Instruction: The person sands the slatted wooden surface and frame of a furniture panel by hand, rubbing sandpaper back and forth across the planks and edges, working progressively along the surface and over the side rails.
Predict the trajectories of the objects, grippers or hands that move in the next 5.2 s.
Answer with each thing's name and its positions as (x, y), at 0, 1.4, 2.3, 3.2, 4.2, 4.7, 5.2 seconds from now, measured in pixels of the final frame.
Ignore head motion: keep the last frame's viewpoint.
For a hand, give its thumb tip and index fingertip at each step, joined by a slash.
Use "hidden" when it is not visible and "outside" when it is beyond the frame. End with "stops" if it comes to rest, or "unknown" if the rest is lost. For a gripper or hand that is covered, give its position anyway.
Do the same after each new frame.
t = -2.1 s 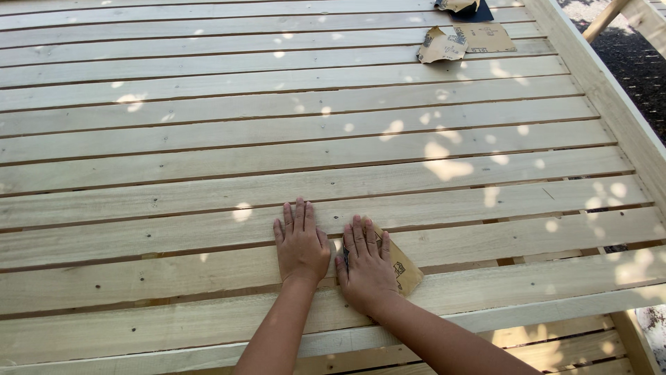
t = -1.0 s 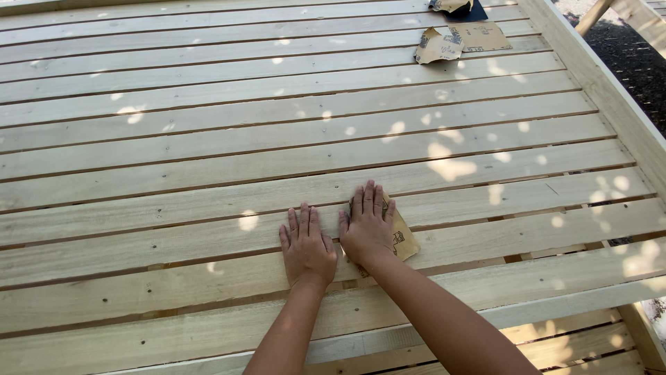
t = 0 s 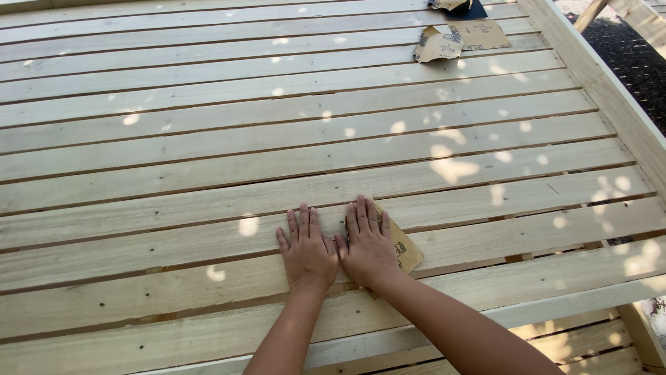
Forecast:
folded tan sandpaper sheet: (384, 246) (381, 235) (387, 255) (369, 209) (384, 262) (385, 259) (376, 208)
right hand: (339, 237)/(353, 203) (335, 224)/(353, 192) (341, 253)/(353, 216) (323, 208)/(338, 178) (340, 266)/(347, 226) (341, 274)/(346, 237) (335, 196)/(354, 168)

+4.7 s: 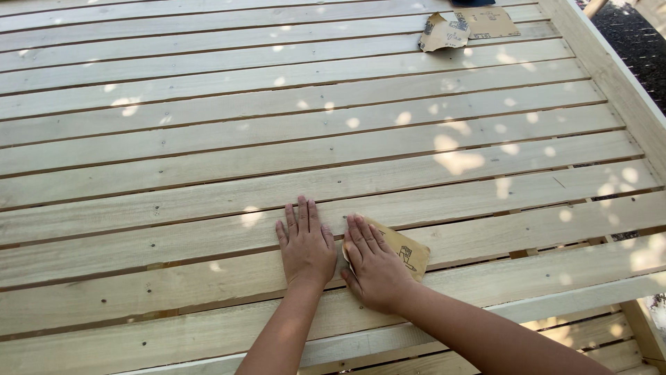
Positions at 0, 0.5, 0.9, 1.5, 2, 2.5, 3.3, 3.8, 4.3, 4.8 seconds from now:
folded tan sandpaper sheet: (388, 253) (379, 202) (387, 249) (389, 267) (383, 225) (386, 200) (409, 235) (399, 194) (379, 218) (386, 251)
right hand: (344, 269)/(348, 231) (337, 190)/(356, 162) (342, 248)/(354, 211) (342, 272)/(350, 232) (339, 218)/(355, 186) (341, 191)/(361, 161) (364, 235)/(376, 198) (355, 182)/(375, 157) (334, 206)/(351, 175) (341, 254)/(348, 215)

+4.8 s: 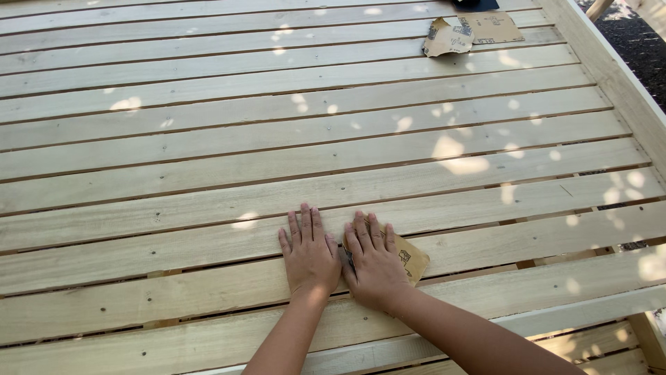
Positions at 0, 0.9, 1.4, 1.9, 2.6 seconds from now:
folded tan sandpaper sheet: (388, 257) (383, 207) (383, 224) (391, 261) (385, 249)
right hand: (343, 260)/(350, 221) (339, 194)/(361, 166) (337, 218)/(352, 185) (344, 267)/(353, 227) (341, 253)/(347, 215)

